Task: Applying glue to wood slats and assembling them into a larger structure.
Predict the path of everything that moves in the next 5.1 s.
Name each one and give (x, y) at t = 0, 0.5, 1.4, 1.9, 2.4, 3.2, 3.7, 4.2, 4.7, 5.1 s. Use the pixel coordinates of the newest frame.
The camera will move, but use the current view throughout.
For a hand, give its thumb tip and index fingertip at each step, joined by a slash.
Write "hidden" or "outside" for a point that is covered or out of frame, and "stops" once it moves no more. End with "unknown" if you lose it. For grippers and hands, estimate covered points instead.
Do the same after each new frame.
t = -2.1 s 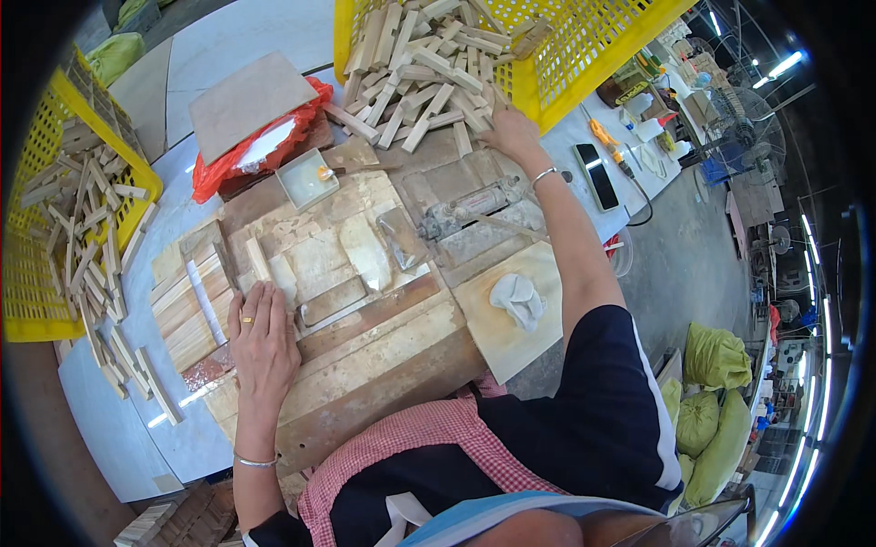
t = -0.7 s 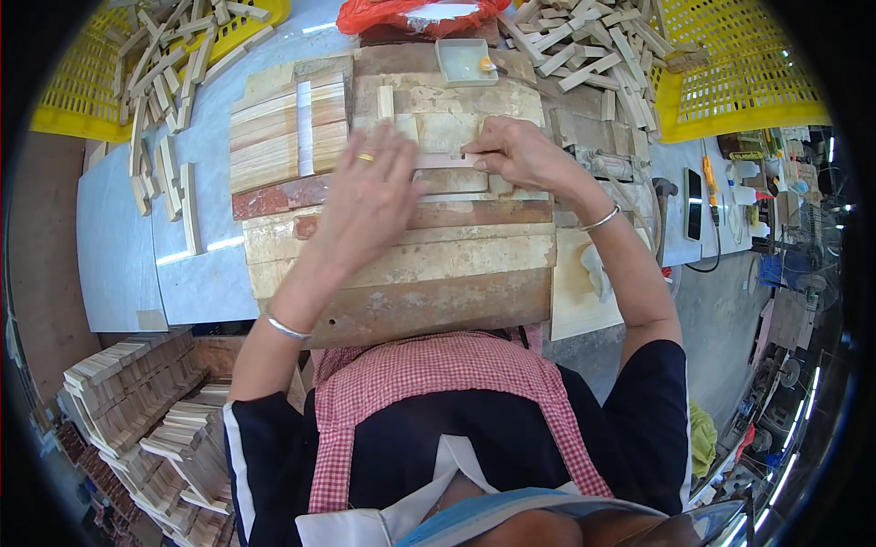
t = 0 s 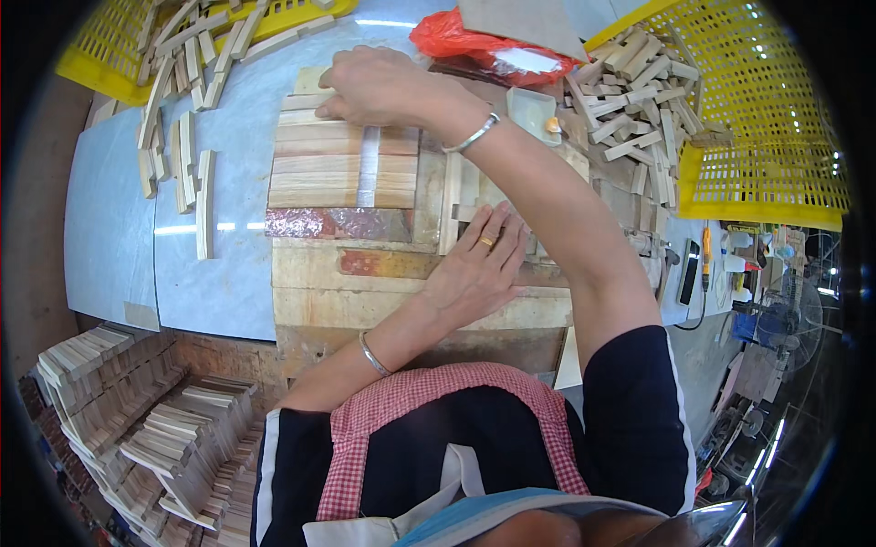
notched wooden side slat: (450, 198) (450, 198) (450, 198) (450, 198) (450, 198) (450, 198) (450, 198) (467, 161) (480, 158) (562, 204)
wooden crossbar: (472, 215) (472, 215) (472, 215) (472, 215) (472, 215) (472, 215) (490, 213) (508, 210) (509, 196) (506, 166)
pale notched wooden side slat: (328, 93) (547, 127) (566, 216) (563, 217) (567, 201) (567, 201) (567, 201) (573, 219) (575, 201) (500, 120)
white wiping cloth: (605, 325) (605, 325) hidden hidden (599, 325) (560, 235) (511, 229) (605, 325) (617, 327) (615, 327)
left hand: (518, 289)/(522, 233) (522, 283)/(531, 219) (527, 288)/(551, 232) (520, 287)/(553, 243) (506, 278)/(515, 217) (506, 281)/(508, 224) (509, 277)/(509, 238) (506, 206)/(514, 187) (513, 195)/(511, 184) (498, 155)/(504, 157)
right hand: (324, 106)/(332, 84) (509, 65)/(513, 15) (549, 156)/(555, 149) (550, 166)/(553, 152) (590, 322)/(604, 297) (534, 235)/(535, 217) (495, 218)/(489, 202) (596, 305)/(597, 298) (579, 329)/(604, 301) (581, 325)/(602, 298)

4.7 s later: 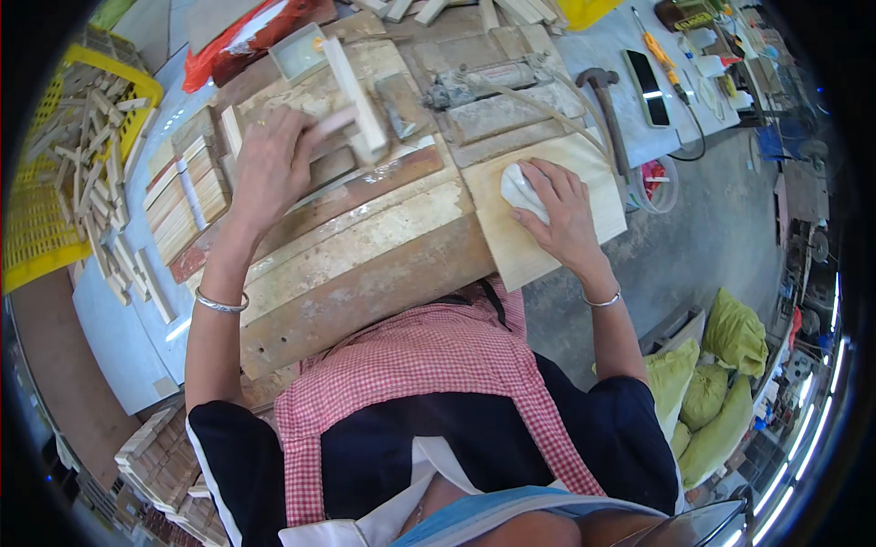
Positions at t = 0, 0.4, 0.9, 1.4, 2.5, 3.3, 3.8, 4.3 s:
notched wooden side slat: (235, 137) (357, 104) (364, 92) (353, 110) stops
wooden crossbar: (318, 133) (293, 113) (332, 122) (324, 150) stops
pale notched wooden side slat: (355, 93) (227, 100) (249, 141) (250, 169) stops
white wiping cloth: (523, 191) (521, 190) (523, 189) (471, 148) (513, 116) (546, 177) stops
claw hammer: (602, 98) (602, 98) (602, 98) (602, 98) (602, 98) (611, 90) (462, 65) (380, 125)
left hand: (313, 131)/(307, 124) (267, 115)/(288, 108) (325, 137)/(327, 117) (364, 186)/(325, 145) (384, 201)/(338, 146) (384, 197)/(331, 145) stops
right hand: (517, 214)/(525, 168) (518, 208)/(523, 166) (522, 204)/(524, 168) (475, 164)/(468, 129) (505, 129)/(516, 103) (621, 117)/(631, 117) (491, 130)/(493, 91) (442, 159)/(433, 121)

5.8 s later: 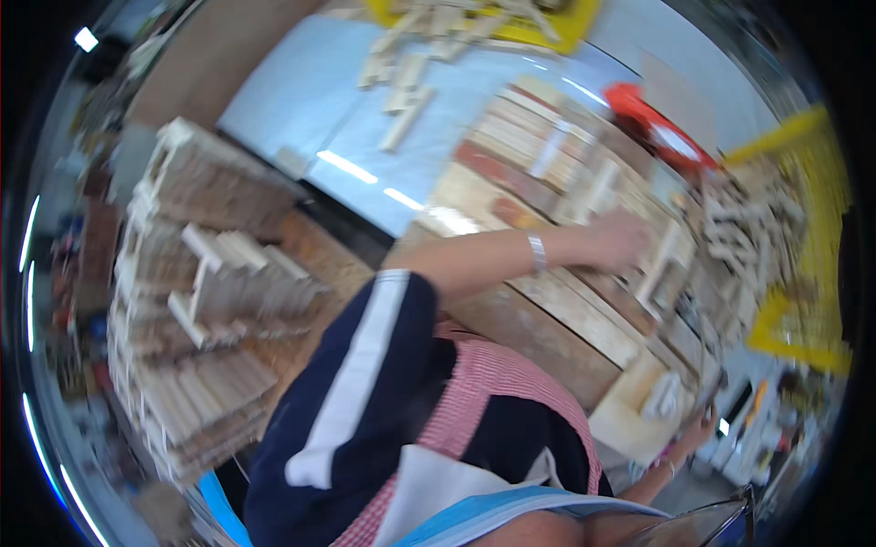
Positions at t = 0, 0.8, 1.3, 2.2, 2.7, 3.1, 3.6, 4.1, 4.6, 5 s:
notched wooden side slat: (664, 267) (177, 232) (198, 241) (208, 237) hidden hidden hidden hidden hidden hidden
wooden crossbar: (627, 249) (179, 267) (190, 272) hidden hidden hidden hidden hidden hidden hidden
pale notched wooden side slat: (597, 198) (152, 319) (164, 305) (191, 304) hidden hidden hidden hidden hidden hidden
notched wooden side slat: hidden hidden hidden (615, 188) (588, 200) (598, 185) (598, 185) (598, 195) stops
wooden crossbar: hidden hidden hidden hidden hidden hidden (724, 215) (611, 242) (600, 242) (619, 252)
claw hammer: (714, 394) hidden hidden (719, 376) stops
left hand: (627, 265)/(629, 249) (202, 257)/(188, 250) (206, 277)/(198, 271) (353, 217)/(358, 187) (566, 206)/(587, 191) (575, 218)/(595, 202) (568, 214)/(591, 202) (572, 204)/(597, 197) (568, 205)/(599, 197) (613, 283)/(629, 242)
right hand: (703, 405)/(712, 402) (736, 327)/(735, 321) (642, 216)/(641, 211) (619, 150)/(627, 136) (588, 170)/(603, 167) (685, 182)/(693, 183) (733, 224)/(721, 227) (649, 265)/(649, 249) (638, 268)/(634, 255) (636, 264)/(636, 245)

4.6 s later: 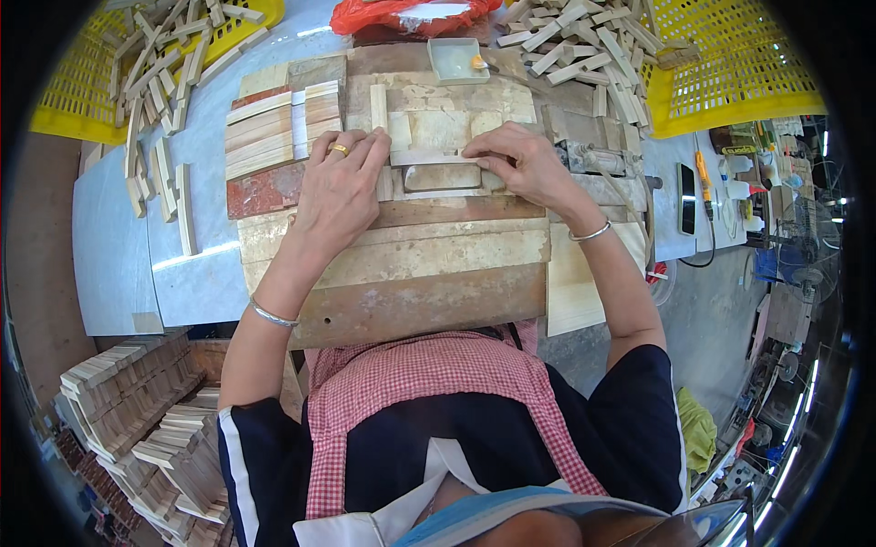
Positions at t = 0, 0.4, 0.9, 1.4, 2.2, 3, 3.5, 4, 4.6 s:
wooden crossbar: (438, 157) (463, 153) (445, 160) (445, 160) (445, 160) (445, 160) (445, 160) (445, 160) hidden
pale notched wooden side slat: hidden (278, 99) (272, 102) (278, 70) (512, 141) (510, 145) (501, 135) stops
white wiping cloth: hidden hidden hidden hidden hidden hidden hidden (594, 208) (387, 152)
left hand: (364, 166)/(387, 132) (467, 199)/(454, 148) (486, 230)/(477, 167) (490, 230)/(482, 168) (479, 224)/(471, 160) (499, 234)/(515, 177) (487, 227)/(504, 175) (478, 220)/(462, 160) (479, 225)/(464, 190)
right hand: (486, 160)/(472, 151) (481, 158)/(468, 140) (292, 92)/(293, 75) (277, 74)/(266, 52) (496, 103)/(508, 81) (498, 102)/(498, 81) (536, 138)/(539, 117) (587, 222)/(591, 194) (407, 154)/(386, 145)

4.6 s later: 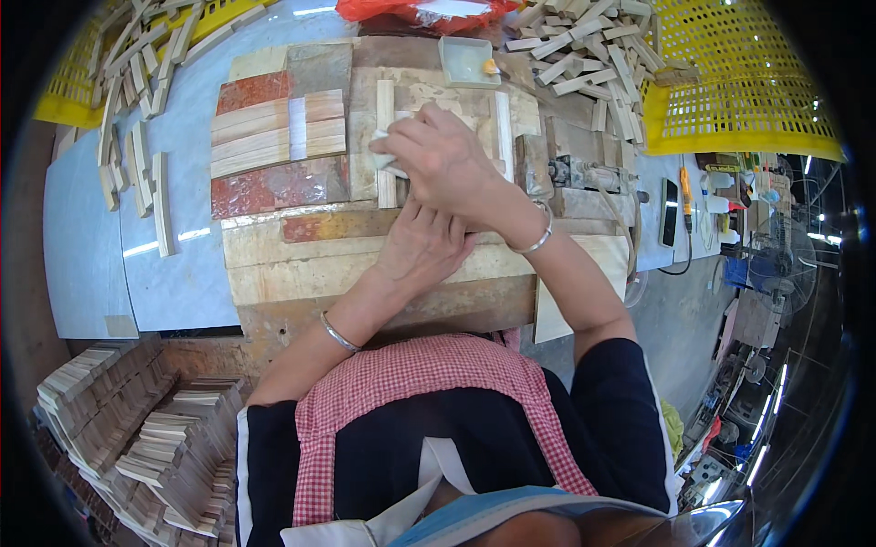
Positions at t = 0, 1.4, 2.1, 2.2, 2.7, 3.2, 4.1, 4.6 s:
notched wooden side slat: (386, 137) (514, 144) (504, 150) stops
pale notched wooden side slat: (504, 137) (397, 132) (385, 140) stops
white wiping cloth: (387, 155) (575, 249) (526, 180) (510, 166) (385, 165) (575, 256) (578, 267) (578, 267)
claw hammer: (641, 211) (641, 211) (641, 211) (641, 211) (641, 211) (641, 211) (626, 205) (565, 170)
left hand: (473, 233)/(461, 197) (452, 177)/(463, 170) (469, 209)/(461, 154) (470, 213)/(462, 157) (473, 245)/(456, 194) (463, 229)/(461, 164) (445, 222)/(443, 166) (462, 222)/(460, 161)
right hand: (408, 158)/(387, 147) (565, 255)/(584, 230) (529, 188)/(533, 163) (511, 174)/(507, 148) (404, 165)/(383, 153) (580, 256)/(590, 235) (620, 230)/(632, 232) (575, 235)/(593, 193)

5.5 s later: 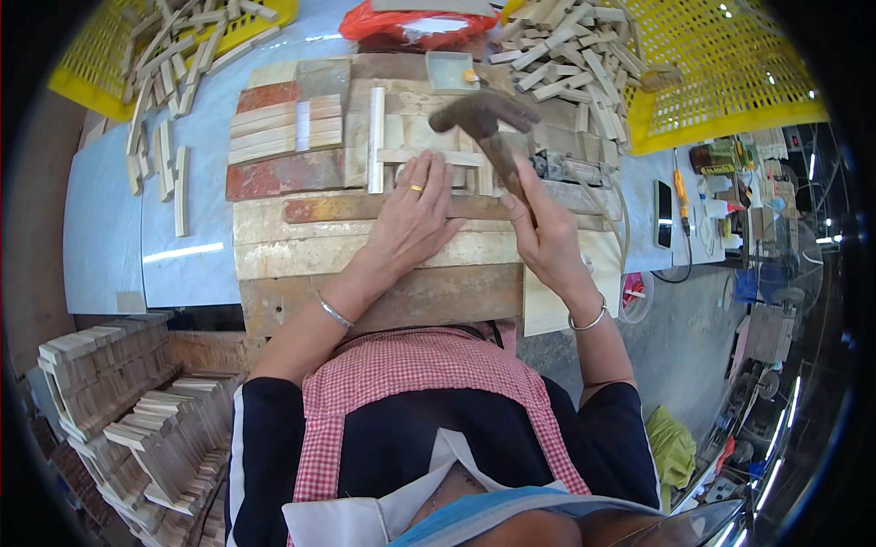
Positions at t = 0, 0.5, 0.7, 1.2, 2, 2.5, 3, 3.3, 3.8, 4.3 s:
notched wooden side slat: (486, 167) (486, 167) (486, 167) (486, 146) (166, 245) (122, 430) (125, 444) (125, 444) (125, 444) hidden
wooden crossbar: (433, 157) (433, 157) (433, 157) (444, 157) (157, 312) (143, 469) (140, 478) (140, 478) hidden hidden
pale notched wooden side slat: (376, 139) (376, 139) (376, 139) (381, 131) (126, 364) (163, 500) (159, 502) (156, 504) (156, 504) hidden
notched wooden side slat: hidden hidden hidden hidden hidden hidden hidden (253, 143) (291, 116) (383, 131)
claw hammer: (491, 134) (443, 144) (531, 129) (657, 212) hidden hidden hidden hidden hidden hidden
left hand: (459, 222)/(446, 166) (460, 224)/(449, 173) (457, 222)/(446, 166) (452, 186)/(445, 154) (184, 303)/(164, 300) (150, 449)/(141, 456) (144, 470)/(125, 465) (160, 393)/(134, 382) (268, 298)/(254, 273) (298, 232)/(297, 207)
right hand: (506, 200)/(515, 152) (473, 206)/(470, 156) (540, 197)/(551, 156) (643, 245)/(654, 234) (624, 200)/(626, 194) (593, 170)/(591, 153) (365, 129)/(352, 116) (262, 166)/(260, 155) (295, 112)/(302, 101) (375, 101)/(385, 81)

